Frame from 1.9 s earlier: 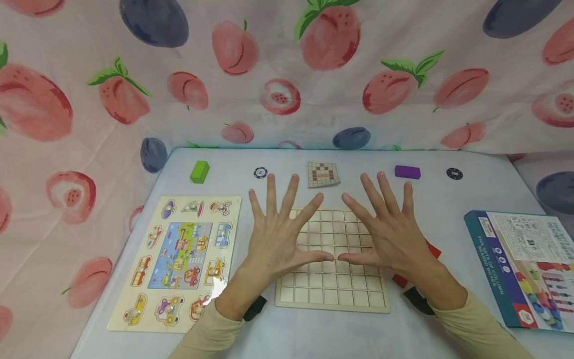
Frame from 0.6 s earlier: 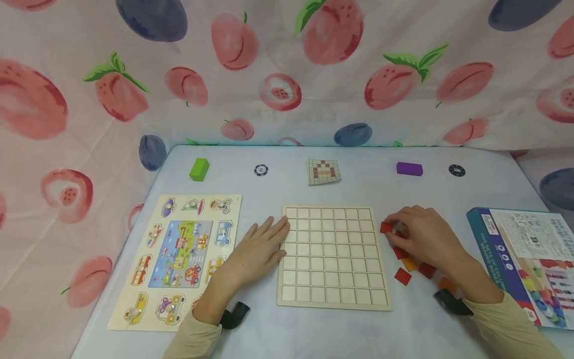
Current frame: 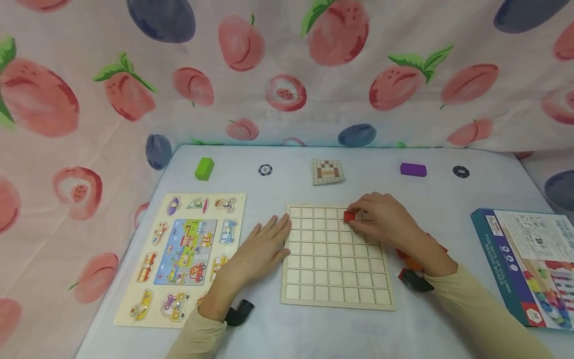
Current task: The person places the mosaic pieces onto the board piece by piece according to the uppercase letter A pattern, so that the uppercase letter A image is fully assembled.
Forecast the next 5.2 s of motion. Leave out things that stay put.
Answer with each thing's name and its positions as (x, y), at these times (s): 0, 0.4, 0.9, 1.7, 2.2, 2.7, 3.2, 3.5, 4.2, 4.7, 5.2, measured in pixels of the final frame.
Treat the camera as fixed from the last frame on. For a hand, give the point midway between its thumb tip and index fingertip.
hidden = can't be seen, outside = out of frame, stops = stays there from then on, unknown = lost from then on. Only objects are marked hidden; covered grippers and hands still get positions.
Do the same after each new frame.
red square tile: (349, 216) (332, 212) stops
red square tile: hidden hidden hidden (406, 236) (406, 235) (387, 228) (363, 227) (347, 227) stops
right hand: (351, 218) (334, 215) (336, 215) (401, 239) (403, 237) (385, 231) (362, 229) (348, 230) (347, 230) (357, 237) (393, 263)

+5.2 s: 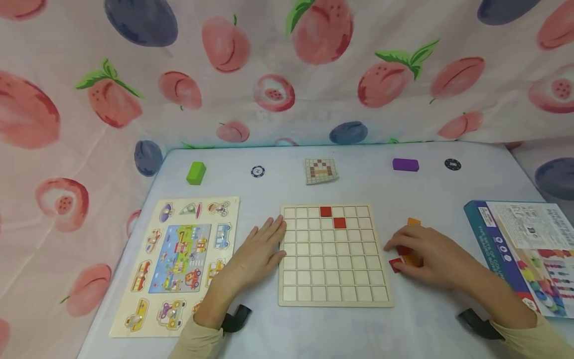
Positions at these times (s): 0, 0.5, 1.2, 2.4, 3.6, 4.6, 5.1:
red square tile: (396, 264) (397, 260) (385, 250) (354, 235) stops
red square tile: (426, 234) (426, 234) (426, 234) (426, 234) (432, 235) (405, 235) (363, 251)
right hand: (389, 259) (398, 264) (384, 251) (363, 239) (427, 240) (405, 242) (366, 256)

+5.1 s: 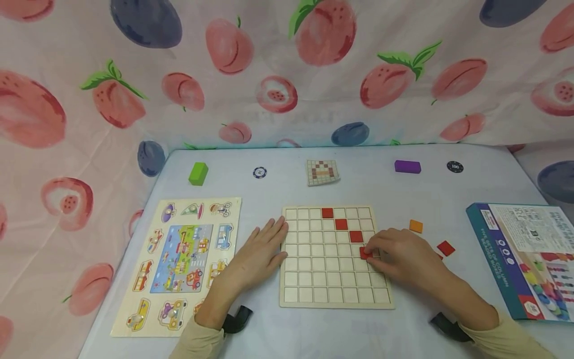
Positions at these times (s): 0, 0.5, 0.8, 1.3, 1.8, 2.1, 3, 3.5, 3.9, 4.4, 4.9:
red square tile: (446, 248) (446, 248) (446, 248) (447, 248) (448, 249) (449, 249) (382, 261) (361, 265) stops
right hand: (368, 257) (360, 256) (363, 257) (411, 256) (443, 256) (444, 255) (379, 262) (363, 271) (363, 269) (407, 249) (417, 249)

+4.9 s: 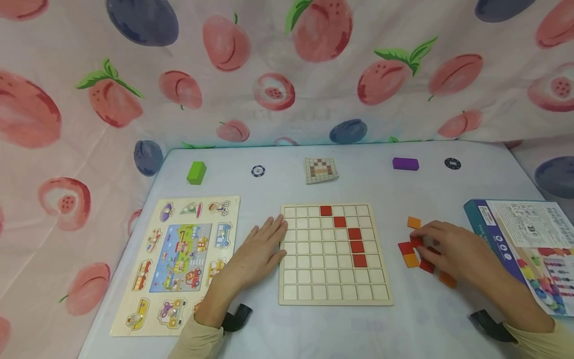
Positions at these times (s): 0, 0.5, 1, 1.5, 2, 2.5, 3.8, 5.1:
red square tile: (416, 240) (404, 234) (343, 225) (314, 225) stops
red square tile: (405, 248) (405, 248) (405, 248) (405, 248) (405, 248) hidden (411, 243) (303, 239)
right hand: (415, 246) (402, 237) (344, 227) (315, 228) (317, 226) (367, 231) (409, 246) (305, 243)

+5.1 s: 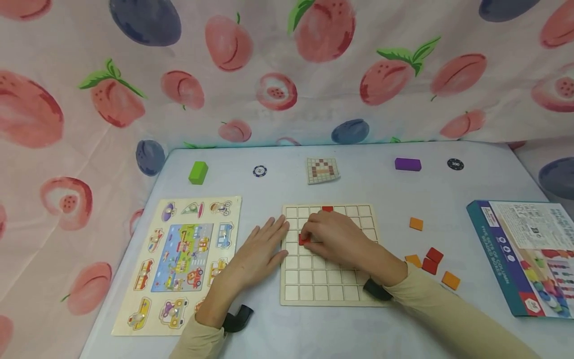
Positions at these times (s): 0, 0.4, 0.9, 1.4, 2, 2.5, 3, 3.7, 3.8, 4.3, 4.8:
red square tile: (434, 255) (434, 255) (434, 255) (434, 255) (439, 252) (435, 249) (381, 249) (307, 252) (306, 248) stops
right hand: (307, 243) (307, 240) (348, 245) (407, 257) (435, 257) (432, 255) (380, 252) (309, 255) (308, 253) (309, 252) (361, 249)

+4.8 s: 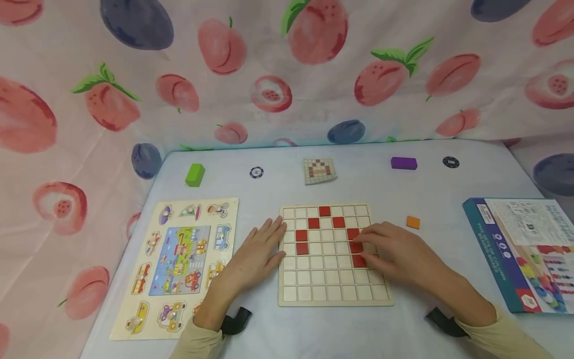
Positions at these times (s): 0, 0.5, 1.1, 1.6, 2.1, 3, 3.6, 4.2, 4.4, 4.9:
red square tile: (427, 264) (427, 264) (428, 257) (382, 254) (318, 264) (303, 262) stops
orange square tile: (413, 222) (413, 222) (413, 222) (413, 222) (413, 222) (413, 222) (413, 222) (413, 223) (409, 224) (372, 230)
right hand: (359, 249) (409, 261) (421, 261) (378, 255) (317, 267) (309, 270) (393, 228) (411, 225) (408, 225) (373, 233)

